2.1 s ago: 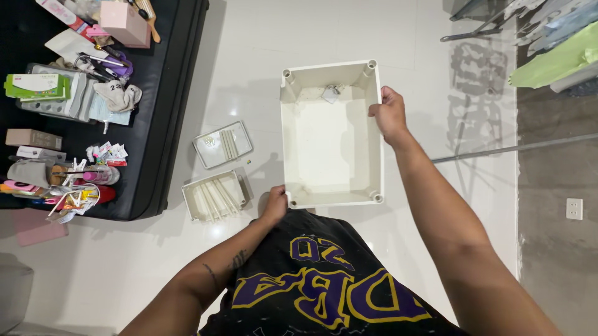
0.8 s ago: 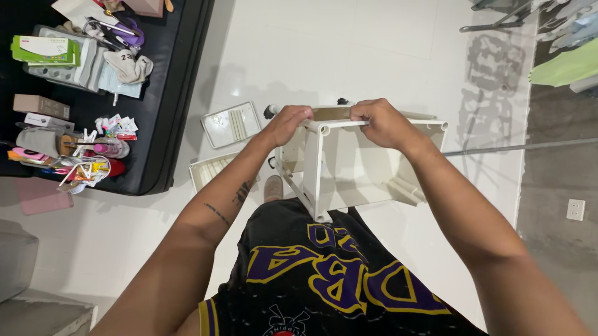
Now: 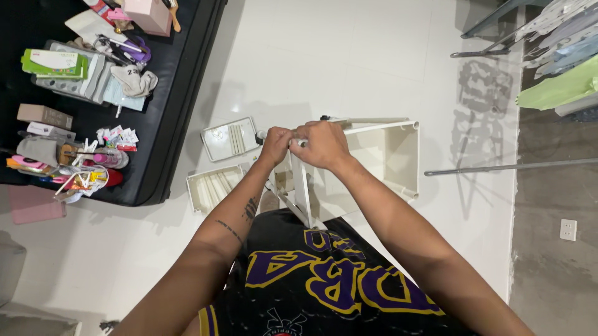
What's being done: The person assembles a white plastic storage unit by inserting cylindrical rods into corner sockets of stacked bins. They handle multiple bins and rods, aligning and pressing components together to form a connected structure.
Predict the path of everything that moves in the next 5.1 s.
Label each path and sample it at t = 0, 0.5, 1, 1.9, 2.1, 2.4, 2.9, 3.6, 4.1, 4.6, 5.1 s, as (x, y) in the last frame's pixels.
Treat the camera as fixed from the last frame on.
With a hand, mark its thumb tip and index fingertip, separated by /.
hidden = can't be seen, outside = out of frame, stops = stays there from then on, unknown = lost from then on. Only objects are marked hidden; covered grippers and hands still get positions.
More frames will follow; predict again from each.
white plastic bin: (360, 173) (355, 166) (355, 153) (338, 149) (339, 152) (337, 153) (335, 153) (332, 154) (328, 150) (323, 145) (310, 144)
white plastic bin with caster wheels: (282, 177) (280, 175) (290, 143) (281, 136) (284, 135) (286, 127) (281, 130) (278, 135) (273, 133) (271, 129) (255, 148)
left hand: (292, 134)/(293, 144) (290, 131)/(286, 145) (287, 155)/(290, 162) (266, 160)/(270, 159) (266, 164)/(268, 162) (265, 160)/(265, 160) (260, 160)/(262, 163) (257, 162)/(263, 164) (253, 163)/(262, 165) (232, 178)/(249, 187) (243, 186)/(243, 198)
right hand: (294, 144)/(298, 138) (293, 150)/(304, 145) (288, 175)/(295, 167) (276, 191)/(280, 186) (274, 187)/(282, 181) (273, 190)/(276, 175) (271, 195)/(273, 184) (273, 202)/(272, 187) (272, 205)/(272, 192) (278, 203)/(278, 192) (282, 214)/(284, 204)

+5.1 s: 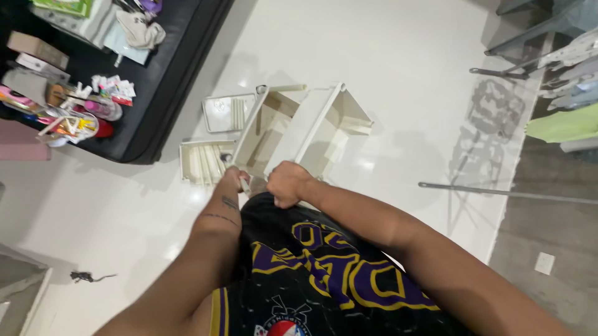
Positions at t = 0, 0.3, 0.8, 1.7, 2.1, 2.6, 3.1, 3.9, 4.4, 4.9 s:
white plastic bin: (320, 135) (318, 137) (326, 136) (334, 135) (362, 128) (377, 126) (344, 149) (319, 162) (310, 159) (312, 157)
white plastic bin with caster wheels: (264, 131) (264, 136) (267, 142) (284, 137) (299, 160) (303, 136) (283, 117) (280, 115) (268, 120) (269, 113)
white cylindrical rod: hidden hidden hidden hidden hidden hidden (290, 146) (276, 149) (267, 154) (270, 147)
left hand: (247, 167)/(245, 180) (243, 177)/(243, 177) (248, 182)/(248, 180) (259, 163)/(262, 160) (282, 129)/(291, 130) (296, 143)/(294, 150) (281, 134)/(283, 134) (254, 120)/(265, 126) (247, 126)/(259, 132) (249, 118)/(257, 125)
right hand: (282, 201)/(284, 192) (278, 204)/(282, 194) (281, 194)/(276, 178) (307, 188)/(309, 184) (328, 155)/(332, 151) (342, 124)/(350, 120) (328, 127)/(335, 124) (276, 171)/(288, 155) (273, 172)/(279, 162) (267, 168)/(281, 154)

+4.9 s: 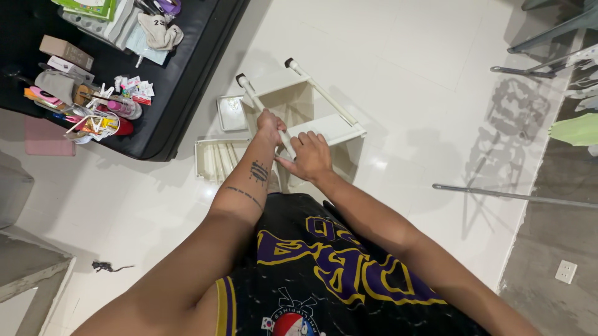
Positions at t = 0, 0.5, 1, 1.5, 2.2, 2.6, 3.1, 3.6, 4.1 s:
white plastic bin: (325, 151) (326, 158) (319, 140) (326, 140) (339, 150) (347, 152) (352, 163) (378, 144) (386, 142)
white plastic bin with caster wheels: (285, 105) (289, 107) (269, 103) (274, 103) (323, 95) (330, 101) (321, 119) (355, 98) (363, 93)
white cylindrical rod: (284, 139) (287, 142) (251, 113) (281, 97) (318, 96) (333, 97) (357, 92) (397, 71) (429, 82)
left hand: (265, 109)/(272, 117) (267, 110)/(276, 119) (249, 101)/(250, 98) (272, 86)/(272, 84) (319, 80)/(319, 85) (329, 90)/(331, 97) (291, 160)/(293, 170) (314, 163)/(320, 169) (316, 119)/(325, 123)
right hand: (280, 160)/(295, 147) (286, 152)/(296, 151) (281, 153)/(289, 147) (300, 131)/(314, 126) (321, 101)/(332, 104) (337, 104)/(344, 107) (370, 98)/(374, 107) (410, 81)/(412, 92) (449, 92)/(448, 105)

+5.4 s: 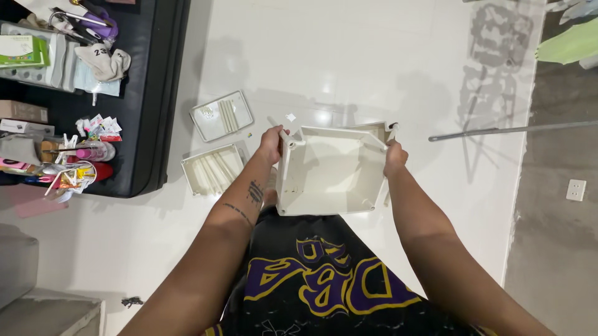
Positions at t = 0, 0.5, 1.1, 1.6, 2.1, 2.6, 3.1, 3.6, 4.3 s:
white plastic bin: (332, 173) (309, 177) (291, 181) (293, 183) (308, 173) (315, 169) (320, 155) (341, 144) (346, 118)
white plastic bin with caster wheels: (366, 133) (308, 131) (308, 131) (308, 131) (308, 131) (308, 131) (308, 131) hidden hidden
white cylindrical rod: (390, 138) (354, 138) (332, 138) (328, 141) (335, 137) (340, 137) (357, 125) (351, 118) (292, 130)
left hand: (281, 126)/(286, 130) (259, 140)/(264, 143) (241, 157)/(250, 160) (248, 159)/(256, 161) (265, 153)/(270, 157) (276, 154)/(283, 155) (282, 140)/(288, 142) (294, 115)/(300, 117) (267, 97)/(275, 95)
right hand: (389, 142)/(389, 149) (357, 143)/(357, 151) (326, 143)/(327, 152) (326, 147)/(330, 155) (339, 137)/(341, 145) (347, 134)/(350, 143) (350, 119)/(356, 128) (341, 113)/(347, 113) (296, 122)/(295, 132)

